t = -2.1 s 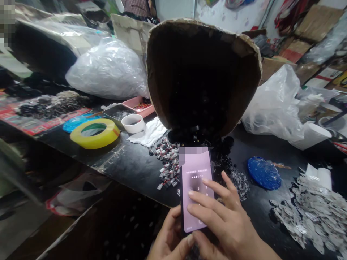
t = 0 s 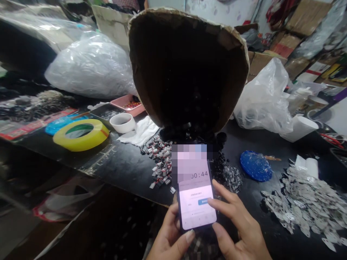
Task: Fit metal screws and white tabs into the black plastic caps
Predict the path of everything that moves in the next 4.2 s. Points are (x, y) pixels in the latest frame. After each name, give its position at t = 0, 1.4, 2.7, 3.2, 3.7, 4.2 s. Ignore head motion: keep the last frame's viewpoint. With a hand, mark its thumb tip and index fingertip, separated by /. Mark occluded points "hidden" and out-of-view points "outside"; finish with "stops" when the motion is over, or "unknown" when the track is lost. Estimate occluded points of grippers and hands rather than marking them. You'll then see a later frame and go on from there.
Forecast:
black smartphone: (195, 190) (199, 192) hidden hidden (256, 219) (232, 218)
right hand: (217, 222)/(210, 201) (220, 222)/(209, 218) (222, 215)/(220, 196) unknown

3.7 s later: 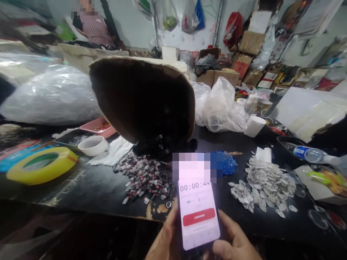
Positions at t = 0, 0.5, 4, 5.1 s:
black smartphone: (197, 204) (184, 209) hidden hidden
right hand: (220, 259)/(208, 207) (199, 256)/(188, 215) outside unknown

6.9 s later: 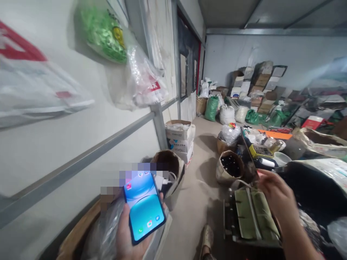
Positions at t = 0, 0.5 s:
black smartphone: (143, 205) (182, 135)
white charger with cable: (164, 182) (192, 133)
left hand: (133, 202)/(147, 187) (177, 131)/(180, 130)

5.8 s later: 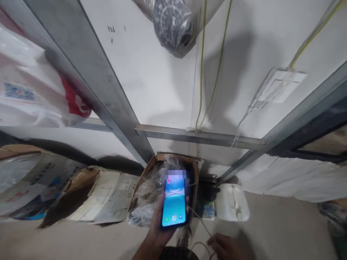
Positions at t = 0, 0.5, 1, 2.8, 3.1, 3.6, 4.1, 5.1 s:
black smartphone: (175, 200) (172, 190) (154, 187) hidden outside (49, 204) (70, 209) (111, 194)
white charger with cable: (202, 225) (207, 220) (216, 210) (96, 214) (98, 218) outside (132, 259) (156, 240)
left hand: (171, 193)/(182, 192) (168, 185)/(176, 183) (144, 182)/(159, 175) unknown

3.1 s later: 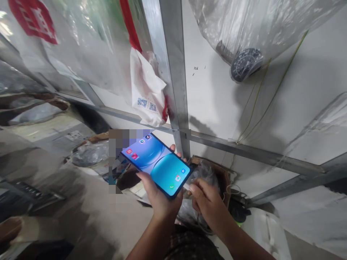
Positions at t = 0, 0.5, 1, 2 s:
black smartphone: (156, 164) (172, 170) (181, 176) (194, 175)
white charger with cable: (188, 187) (199, 222) (213, 218) (223, 216)
left hand: (137, 171)/(163, 149) (150, 169)/(180, 153) (161, 172)/(194, 163) (178, 166)/(202, 161)
right hand: (190, 184)/(191, 196) (197, 194)/(196, 206) (208, 189)/(204, 188) (221, 190)/(214, 188)

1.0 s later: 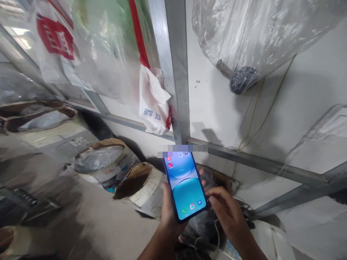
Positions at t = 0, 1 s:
black smartphone: (184, 183) (197, 183)
white charger with cable: (216, 227) (225, 226)
left hand: (165, 180)/(196, 171) (181, 174)/(204, 169)
right hand: (210, 197)/(206, 196) (223, 199)/(216, 197)

